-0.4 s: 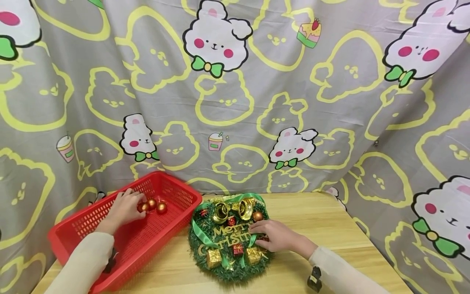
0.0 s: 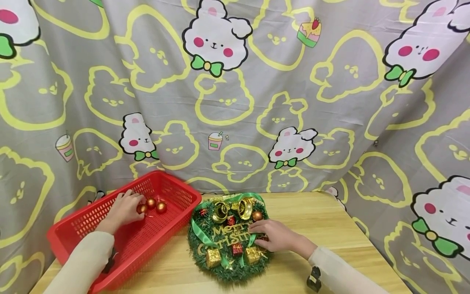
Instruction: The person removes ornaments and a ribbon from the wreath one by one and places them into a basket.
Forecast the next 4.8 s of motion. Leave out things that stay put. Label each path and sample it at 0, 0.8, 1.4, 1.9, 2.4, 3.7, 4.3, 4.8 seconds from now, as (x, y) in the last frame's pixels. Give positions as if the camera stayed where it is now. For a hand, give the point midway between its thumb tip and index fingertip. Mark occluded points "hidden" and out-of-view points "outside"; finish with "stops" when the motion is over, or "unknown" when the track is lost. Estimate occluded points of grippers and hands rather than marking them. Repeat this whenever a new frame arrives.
left hand: (142, 212) (141, 214) (141, 215) (145, 210) (150, 195) (202, 194) (226, 209) (231, 213)

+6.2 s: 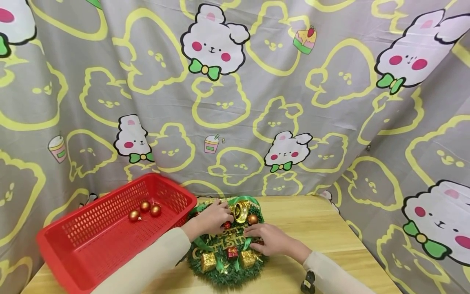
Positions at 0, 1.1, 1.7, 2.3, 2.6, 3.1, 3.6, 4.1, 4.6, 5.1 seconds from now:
shiny red ball ornament: (227, 225) (227, 225) (228, 224) (228, 224) (229, 223) (230, 220) (220, 207) (205, 195) (183, 189) (163, 185)
left hand: (228, 227) (228, 227) (227, 227) (229, 225) (231, 226) (231, 224) (220, 209) (203, 198) (181, 190) (161, 188)

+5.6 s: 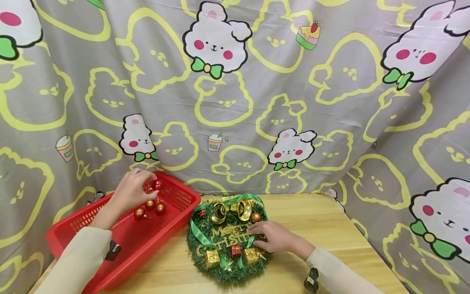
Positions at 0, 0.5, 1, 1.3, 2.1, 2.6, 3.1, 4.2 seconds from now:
shiny red ball ornament: (155, 185) (150, 188) (148, 198) (148, 202) (150, 207) (150, 209) stops
left hand: (154, 187) (147, 192) (146, 201) (147, 205) (149, 209) (150, 209) (151, 214) (151, 214)

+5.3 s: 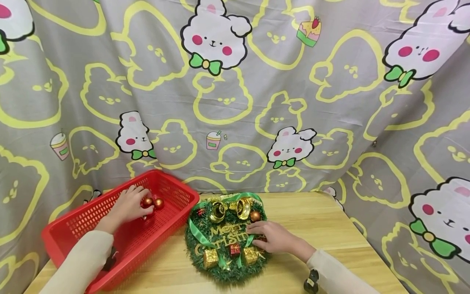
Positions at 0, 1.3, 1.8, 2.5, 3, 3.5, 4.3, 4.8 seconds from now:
left hand: (150, 204) (185, 181) (219, 197) (253, 205) (259, 205) (259, 214) (259, 219) (258, 219)

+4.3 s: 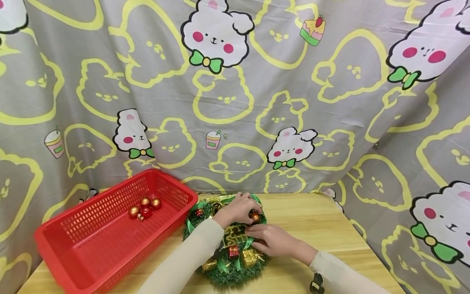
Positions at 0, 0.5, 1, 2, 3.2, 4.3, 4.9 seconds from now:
gold ball ornament: (255, 217) (255, 217) (256, 214) (251, 200) (205, 177) (169, 176) (153, 183)
left hand: (259, 220) (257, 220) (258, 217) (254, 204) (206, 181) (167, 178) (151, 185)

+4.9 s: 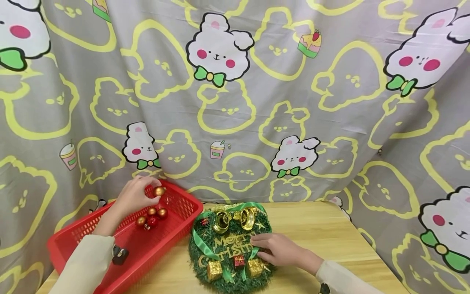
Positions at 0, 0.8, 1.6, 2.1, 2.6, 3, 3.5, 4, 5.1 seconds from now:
gold ball ornament: (159, 191) (160, 203) (162, 213) (160, 215) (157, 214) (154, 214) (154, 214) (151, 213) (150, 216)
left hand: (157, 193) (159, 206) (163, 217) (162, 218) (159, 217) (156, 216) (156, 216) (153, 216) (151, 220)

